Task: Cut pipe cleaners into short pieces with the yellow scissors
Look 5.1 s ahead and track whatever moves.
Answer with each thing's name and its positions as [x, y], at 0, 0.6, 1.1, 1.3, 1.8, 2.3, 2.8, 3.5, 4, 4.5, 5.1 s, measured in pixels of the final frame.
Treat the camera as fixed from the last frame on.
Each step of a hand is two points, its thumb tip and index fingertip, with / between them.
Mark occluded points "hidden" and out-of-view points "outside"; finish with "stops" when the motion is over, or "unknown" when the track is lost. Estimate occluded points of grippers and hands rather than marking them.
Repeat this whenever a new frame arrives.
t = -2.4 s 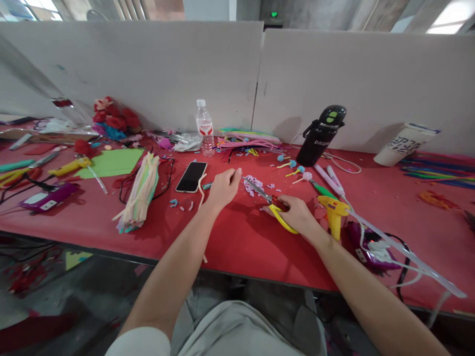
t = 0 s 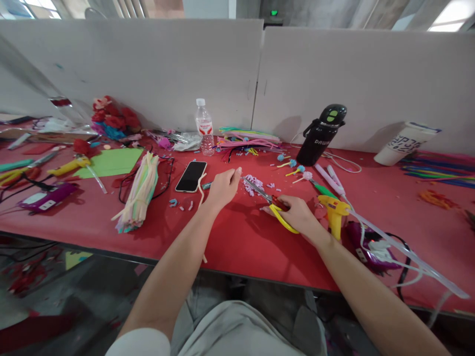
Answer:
short pink pipe cleaner: [243, 176] [242, 177] [242, 177] [242, 177] [242, 176] [242, 176] [242, 177] [242, 177] [242, 177] [242, 177] [234, 184]
left hand: [241, 170]/[232, 183] [240, 170]/[233, 184] [240, 170]/[232, 183] [240, 170]/[233, 184] [240, 170]/[233, 184] [240, 170]/[233, 184] [240, 170]/[232, 184] [240, 170]/[234, 184] [240, 170]/[233, 184] [240, 170]/[233, 183] [236, 180]/[223, 189]

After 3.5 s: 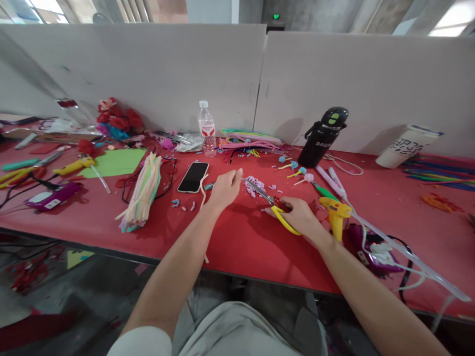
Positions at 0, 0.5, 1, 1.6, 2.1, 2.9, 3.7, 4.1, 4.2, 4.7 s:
short pink pipe cleaner: [243, 178] [244, 178] [244, 178] [235, 185] hidden hidden hidden hidden hidden hidden
left hand: [242, 171]/[236, 185] [242, 172]/[235, 185] [242, 171]/[235, 184] [237, 181]/[225, 190] [219, 191]/[210, 200] [250, 194]/[254, 194] stops

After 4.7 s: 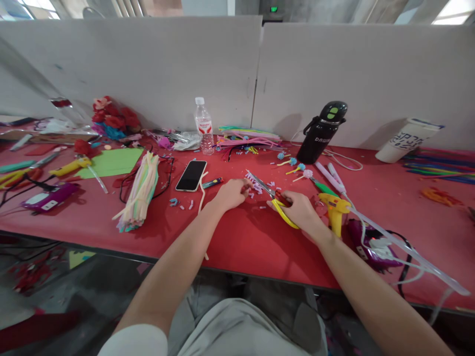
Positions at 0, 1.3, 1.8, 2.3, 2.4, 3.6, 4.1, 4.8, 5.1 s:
yellow-handled scissors: [275, 199] [275, 200] [274, 200] [274, 200] [274, 200] [284, 190] [274, 198] stops
short pink pipe cleaner: [246, 188] [238, 172] [241, 172] [245, 173] [246, 173] [246, 172] stops
left hand: [248, 191]/[252, 188] [239, 168]/[238, 180] [241, 170]/[238, 181] [245, 171]/[242, 183] [246, 172]/[243, 184] [246, 174]/[246, 179] [239, 170]/[240, 178] stops
right hand: [270, 203]/[285, 207] [268, 206]/[284, 207] [268, 207]/[284, 208] [267, 207]/[284, 209] [267, 207]/[283, 209] [277, 195]/[293, 203] [267, 205]/[285, 207] stops

